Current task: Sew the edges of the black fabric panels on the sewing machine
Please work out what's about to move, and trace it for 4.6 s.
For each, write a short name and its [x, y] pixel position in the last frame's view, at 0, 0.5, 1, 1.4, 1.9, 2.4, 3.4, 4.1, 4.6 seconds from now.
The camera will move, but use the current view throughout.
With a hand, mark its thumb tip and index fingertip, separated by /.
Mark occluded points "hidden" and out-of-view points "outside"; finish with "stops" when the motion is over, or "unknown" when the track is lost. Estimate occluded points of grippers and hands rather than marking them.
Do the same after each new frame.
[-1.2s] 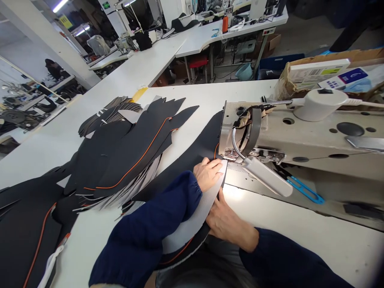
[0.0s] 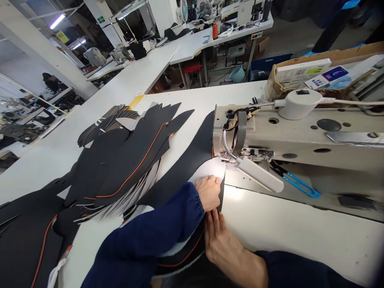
black fabric panel with grey layer and orange piping: [192, 170] [191, 164] [193, 158] [195, 152] [195, 146] [193, 142] [193, 140] stops
left hand: [214, 194]/[219, 186] [216, 192]/[218, 183] [216, 190]/[219, 182] [214, 192]/[218, 184] [214, 187]/[216, 182] [217, 178]/[218, 177] [216, 177]/[219, 174] [219, 180]/[219, 175] [211, 182]/[217, 176]
right hand: [208, 239]/[204, 219] [211, 229]/[205, 212] [212, 222]/[206, 210] [213, 215]/[207, 210] [212, 209]/[208, 210] [210, 202]/[208, 201] [212, 195]/[207, 186] [219, 189]/[215, 180] [217, 185]/[218, 179]

